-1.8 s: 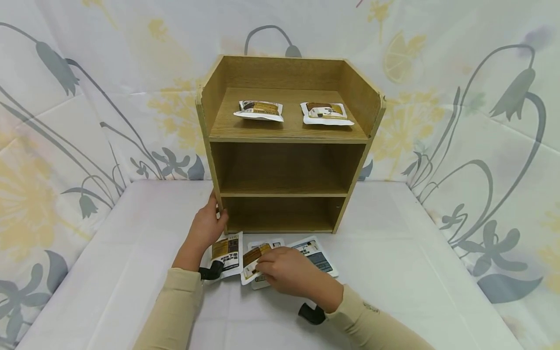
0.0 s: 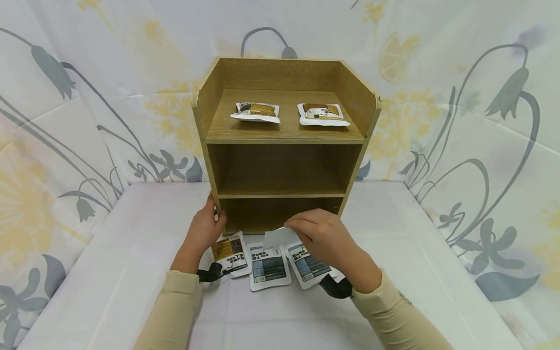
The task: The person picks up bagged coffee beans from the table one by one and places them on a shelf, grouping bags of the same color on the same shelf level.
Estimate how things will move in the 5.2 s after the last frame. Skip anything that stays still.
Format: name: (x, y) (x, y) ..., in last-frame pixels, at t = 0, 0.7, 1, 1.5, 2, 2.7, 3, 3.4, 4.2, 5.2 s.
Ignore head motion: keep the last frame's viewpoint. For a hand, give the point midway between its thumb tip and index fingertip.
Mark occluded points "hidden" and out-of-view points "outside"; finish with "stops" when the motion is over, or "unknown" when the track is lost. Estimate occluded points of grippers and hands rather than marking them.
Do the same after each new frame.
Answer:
brown and white coffee bag: (281, 237) (293, 214) (299, 201) (308, 184) (315, 175) (316, 181) (315, 181) (314, 178) (313, 172) (313, 172)
right hand: (291, 227) (308, 204) (315, 192) (326, 175) (333, 167) (332, 177) (328, 183) (322, 187) (319, 185) (316, 187)

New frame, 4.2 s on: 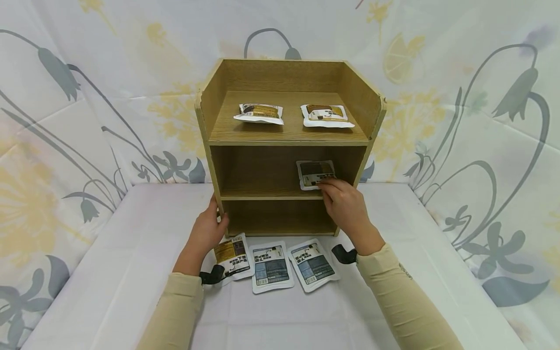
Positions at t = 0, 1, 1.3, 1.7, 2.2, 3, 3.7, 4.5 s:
right hand: (322, 187) (320, 189) (315, 194) (304, 203) (289, 218) (265, 239) (249, 258) (237, 269)

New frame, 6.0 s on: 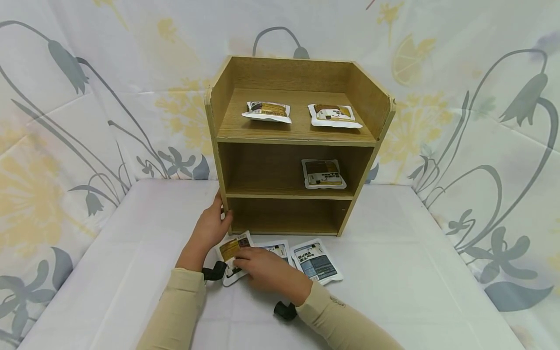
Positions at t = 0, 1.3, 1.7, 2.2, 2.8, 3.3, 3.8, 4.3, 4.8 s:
brown and white coffee bag: (235, 256) (246, 253) (246, 255) (252, 257) (253, 236) (260, 227) (259, 210) (266, 195) (271, 186)
right hand: (244, 267) (259, 253) (259, 250) (261, 245) (268, 231) (274, 217) (279, 201) (289, 189) (294, 183)

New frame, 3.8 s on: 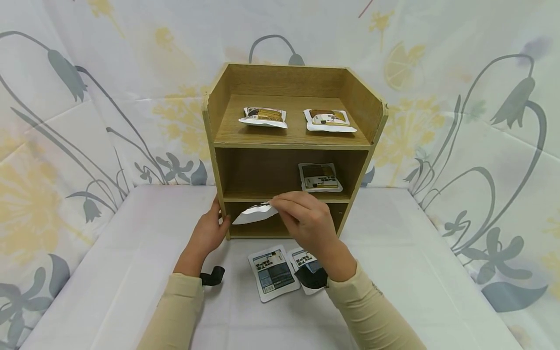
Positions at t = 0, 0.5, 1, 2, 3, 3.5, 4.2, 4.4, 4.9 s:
brown and white coffee bag: (256, 213) (263, 199) (268, 189) (264, 194) (262, 184) (260, 179) stops
right hand: (276, 204) (286, 192) (290, 186) (275, 199) (270, 194) (267, 190) (264, 187) (265, 187) (265, 195)

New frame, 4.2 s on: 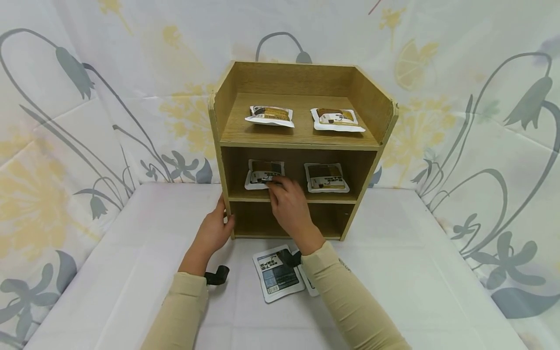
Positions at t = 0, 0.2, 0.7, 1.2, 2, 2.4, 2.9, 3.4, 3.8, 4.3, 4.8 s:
right hand: (270, 186) (270, 187) (271, 195) (271, 211) (269, 236) (270, 249) (272, 265) (273, 280) (275, 284) stops

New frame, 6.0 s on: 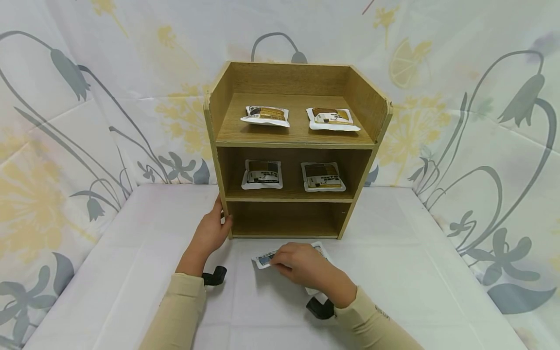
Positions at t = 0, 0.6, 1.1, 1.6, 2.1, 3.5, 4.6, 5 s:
blue and white coffee bag: (270, 259) (268, 255) (269, 243) (270, 231) (277, 226) (262, 223) (258, 216) (257, 215)
right hand: (276, 266) (277, 248) (275, 236) (278, 225) (286, 221) (264, 228) (254, 227) (253, 226)

